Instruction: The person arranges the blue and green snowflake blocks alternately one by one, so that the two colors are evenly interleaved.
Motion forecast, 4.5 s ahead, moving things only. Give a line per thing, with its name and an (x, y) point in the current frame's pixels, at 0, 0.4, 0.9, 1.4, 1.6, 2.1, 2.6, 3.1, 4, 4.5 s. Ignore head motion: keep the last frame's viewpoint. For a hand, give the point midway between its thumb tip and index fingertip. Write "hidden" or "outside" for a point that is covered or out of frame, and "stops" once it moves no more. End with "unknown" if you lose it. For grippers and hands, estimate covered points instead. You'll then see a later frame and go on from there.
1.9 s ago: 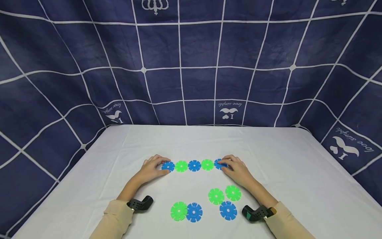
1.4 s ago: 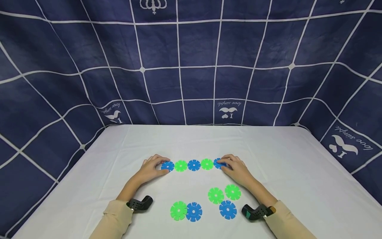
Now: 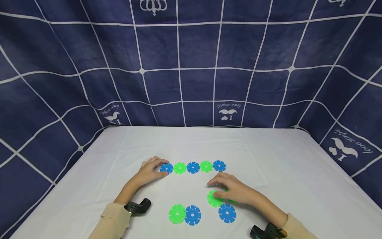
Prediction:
green snowflake block: (215, 199) (214, 198) (215, 197) (215, 190) (216, 187) (221, 178) (229, 169) (235, 164) stops
right hand: (208, 192) (209, 195) (210, 199) (211, 192) (212, 186) (221, 180) (229, 169) (235, 166) (234, 171) (233, 171)

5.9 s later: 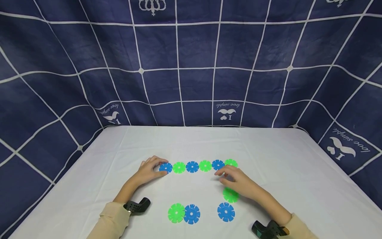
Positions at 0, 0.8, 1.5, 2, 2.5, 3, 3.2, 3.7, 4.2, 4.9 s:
blue snowflake block: (192, 214) (192, 214) (196, 213) (197, 213) (199, 211) (206, 199) (212, 190) (233, 170) (244, 163) (246, 164)
right hand: (216, 180) (191, 207) (194, 216) (193, 214) (196, 212) (202, 197) (209, 187) (231, 167) (244, 161) (246, 164)

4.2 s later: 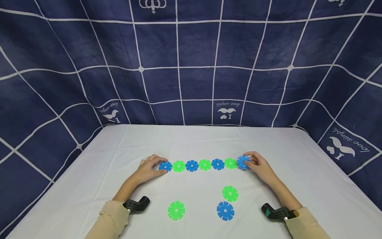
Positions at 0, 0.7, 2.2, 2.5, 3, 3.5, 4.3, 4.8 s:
green snowflake block: (230, 193) (230, 193) (230, 193) (230, 193) (229, 191) (226, 185) (234, 173) (244, 164)
right hand: (244, 160) (246, 163) (234, 169) (228, 186) (225, 194) (222, 187) (231, 172) (243, 163)

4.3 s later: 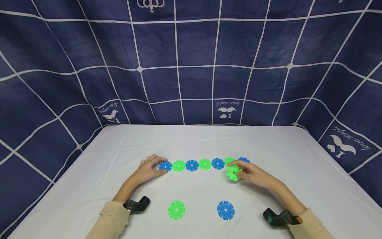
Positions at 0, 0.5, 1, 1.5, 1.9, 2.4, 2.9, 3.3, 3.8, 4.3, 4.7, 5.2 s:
green snowflake block: (234, 173) (244, 163) (255, 159) (258, 158) (258, 160) stops
right hand: (231, 172) (243, 162) (256, 158) (261, 157) (260, 160) (258, 160) (256, 161) (256, 162) (256, 162) (256, 160) (246, 162) (225, 199)

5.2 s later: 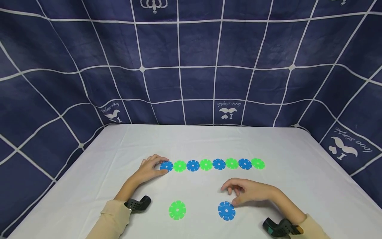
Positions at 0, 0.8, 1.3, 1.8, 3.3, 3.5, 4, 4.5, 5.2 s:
blue snowflake block: (226, 210) (222, 203) (226, 194) (236, 176) (271, 160) stops
right hand: (226, 199) (222, 203) (225, 192) (236, 174) (276, 157) (276, 159) (277, 161) (273, 164) (272, 163)

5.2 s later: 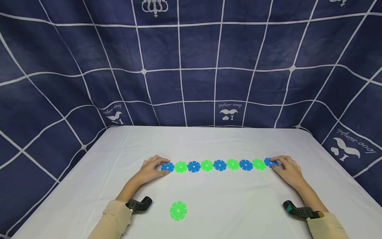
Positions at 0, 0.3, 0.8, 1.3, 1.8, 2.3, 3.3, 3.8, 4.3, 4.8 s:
green snowflake block: (178, 210) (178, 210) (178, 210) (178, 210) (178, 210) (179, 211) (182, 204) (187, 199) (214, 179) (254, 163)
right hand: (273, 164) (274, 163) (253, 158) (208, 180) (176, 209) (174, 214) (177, 207) (181, 201) (211, 178) (253, 162)

